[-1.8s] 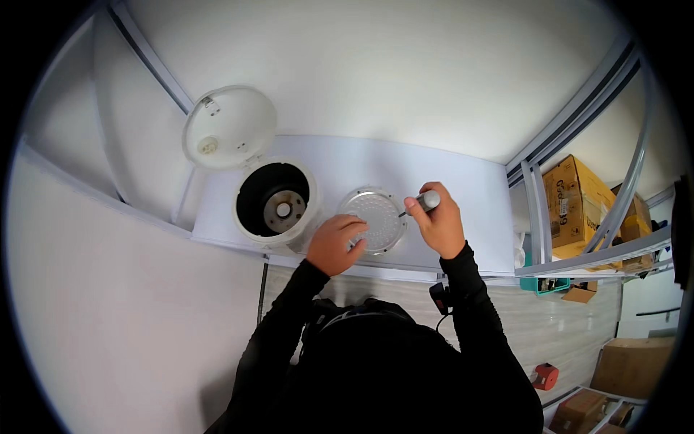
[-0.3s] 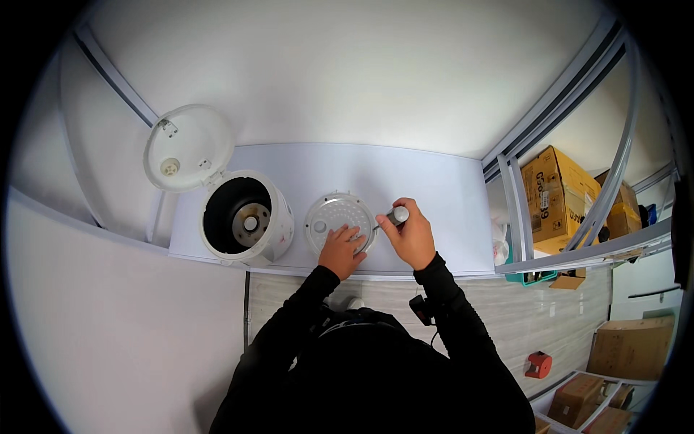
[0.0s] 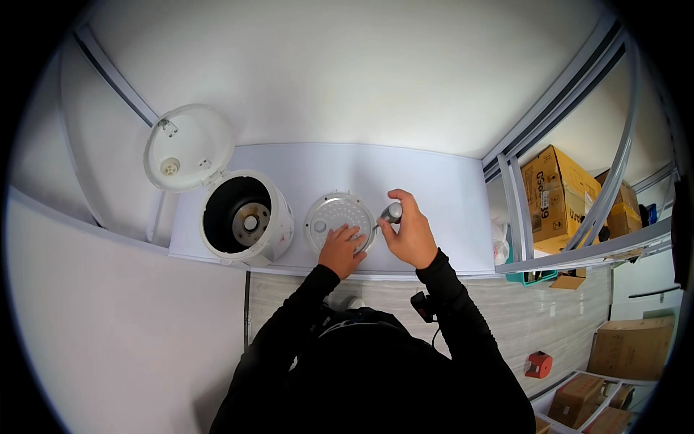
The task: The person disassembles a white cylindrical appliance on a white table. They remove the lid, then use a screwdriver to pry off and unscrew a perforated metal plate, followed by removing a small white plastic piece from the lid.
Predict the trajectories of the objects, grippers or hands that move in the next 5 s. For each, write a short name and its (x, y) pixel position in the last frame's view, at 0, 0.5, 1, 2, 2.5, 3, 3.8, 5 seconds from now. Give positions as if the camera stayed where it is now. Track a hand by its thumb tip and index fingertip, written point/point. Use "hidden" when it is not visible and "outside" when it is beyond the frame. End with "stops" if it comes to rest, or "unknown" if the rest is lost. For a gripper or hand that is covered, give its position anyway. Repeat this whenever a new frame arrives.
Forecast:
left hand: (363, 256)/(364, 238) (363, 252)/(364, 237) (364, 251)/(364, 237) (367, 247)/(367, 239) (371, 241)/(372, 226) stops
right hand: (383, 218)/(394, 193) (380, 208)/(383, 182) (379, 204)/(379, 182) (386, 212)/(388, 194) (385, 206)/(389, 194) (394, 214)/(395, 201) (387, 213)/(391, 201) (397, 219)/(397, 204)

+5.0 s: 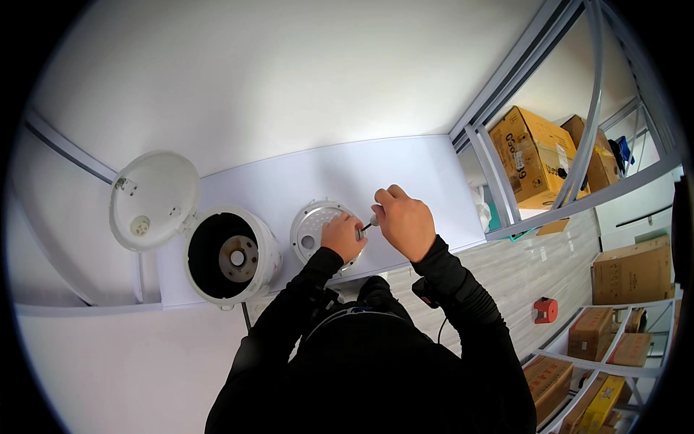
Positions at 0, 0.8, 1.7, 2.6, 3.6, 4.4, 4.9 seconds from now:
gray-handled screwdriver: (376, 219) (376, 217) (403, 205) (401, 208) (363, 192) (351, 192) (345, 192)
left hand: (363, 240)/(359, 229) (362, 231)/(358, 229) (362, 230)/(354, 227) (356, 231)/(356, 226) (342, 230)/(334, 208) stops
right hand: (384, 218)/(380, 203) (379, 216)/(378, 205) (404, 206)/(407, 199) (401, 208)/(405, 201) (358, 195)/(364, 186) (351, 191)/(352, 178) (340, 194)/(345, 176)

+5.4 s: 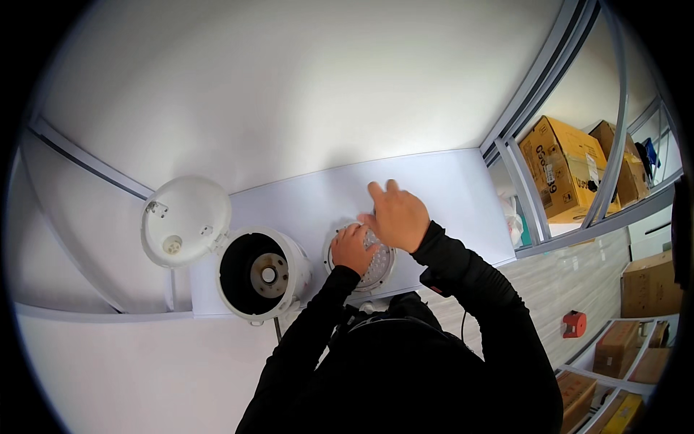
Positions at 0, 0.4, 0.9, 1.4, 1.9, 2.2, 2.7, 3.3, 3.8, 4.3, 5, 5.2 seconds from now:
gray-handled screwdriver: (374, 213) (370, 211) (370, 211) (371, 213) (370, 210) (368, 204) (389, 191) (398, 196) (401, 200) (372, 210) (344, 213) (341, 213)
left hand: (375, 248)/(367, 227) (375, 249)/(367, 227) (375, 248)/(366, 226) (376, 247)/(368, 224) (375, 239)/(369, 226) (368, 228)/(365, 225) (367, 228)/(364, 226) (369, 232)/(369, 228) (368, 232)/(367, 230) (354, 242)/(345, 228) (353, 250)/(338, 233) (353, 251)/(338, 233)
right hand: (374, 213)/(377, 201) (372, 213)/(375, 199) (371, 207)/(369, 199) (379, 207)/(373, 198) (377, 211)/(367, 201) (375, 209)/(366, 197) (394, 194)/(387, 179) (401, 201)/(399, 186) (404, 206)/(402, 191) (371, 215)/(373, 198) (343, 216)/(343, 202) (340, 217)/(339, 203)

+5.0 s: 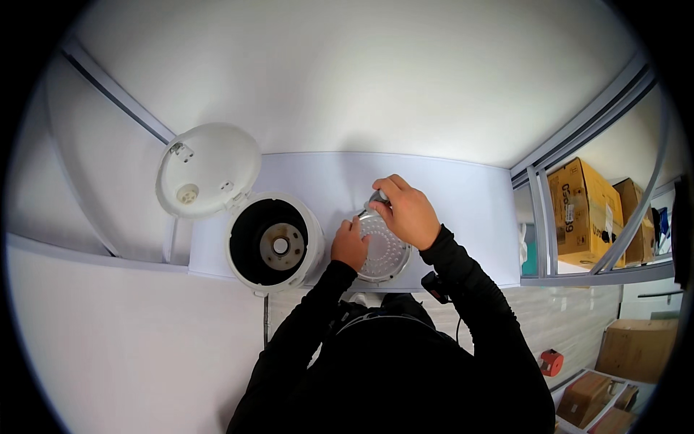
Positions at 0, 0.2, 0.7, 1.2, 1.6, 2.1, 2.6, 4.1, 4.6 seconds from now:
gray-handled screwdriver: (376, 200) (373, 199) (363, 203) (359, 204) (360, 205) (363, 205) (359, 206) (369, 200) (366, 201)
right hand: (374, 203)/(378, 189) (371, 203)/(374, 189) (367, 204)/(363, 188) (359, 203)/(358, 190) (362, 208)/(362, 191) (361, 209)/(363, 191) (365, 209)/(362, 196) (369, 201)/(366, 186) (363, 203)/(362, 186)

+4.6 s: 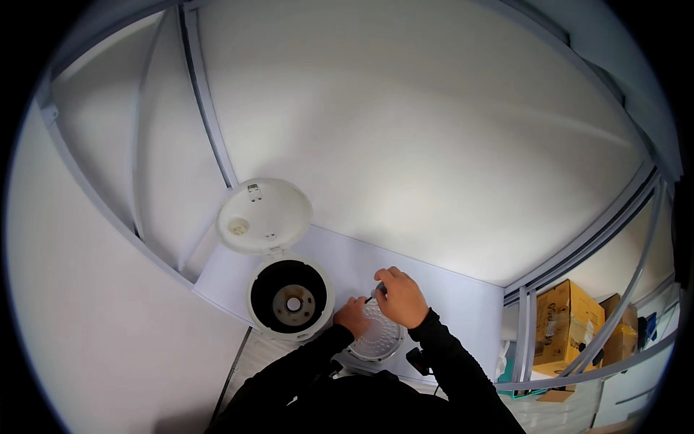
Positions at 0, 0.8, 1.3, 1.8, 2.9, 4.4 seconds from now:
gray-handled screwdriver: (380, 290) (386, 288) (404, 281) (425, 279) (430, 301) (367, 307)
left hand: (370, 321)/(365, 300) (366, 305)/(364, 301) (371, 303)/(369, 301) (366, 311)/(366, 309) (367, 309)/(366, 304) (352, 337)/(336, 317)
right hand: (376, 291)/(380, 277) (385, 290)/(387, 279) (402, 282)/(407, 272) (423, 275)/(430, 268) (428, 299)/(435, 292) (360, 312)/(365, 299)

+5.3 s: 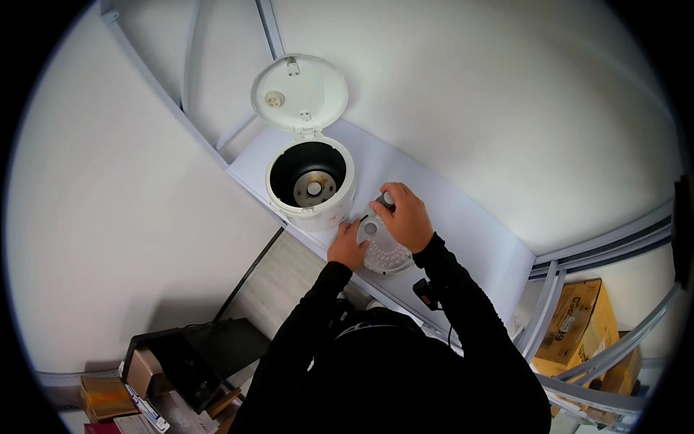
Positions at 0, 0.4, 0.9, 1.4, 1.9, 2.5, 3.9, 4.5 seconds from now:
gray-handled screwdriver: (383, 202) (384, 200) (381, 199) (370, 203) (368, 204) (368, 203) (364, 196) (382, 181)
left hand: (367, 243)/(357, 219) (366, 243)/(355, 220) (366, 244)/(357, 220) (366, 244)/(356, 221) (365, 243)/(355, 220) (364, 243)/(354, 219) (361, 223)/(356, 224) (361, 225)/(357, 224)
right hand: (375, 203)/(385, 191) (374, 201)/(384, 190) (372, 201)/(380, 190) (370, 206)/(373, 195) (368, 209)/(368, 195) (368, 203)/(361, 194) (362, 200)/(357, 177) (379, 185)/(381, 160)

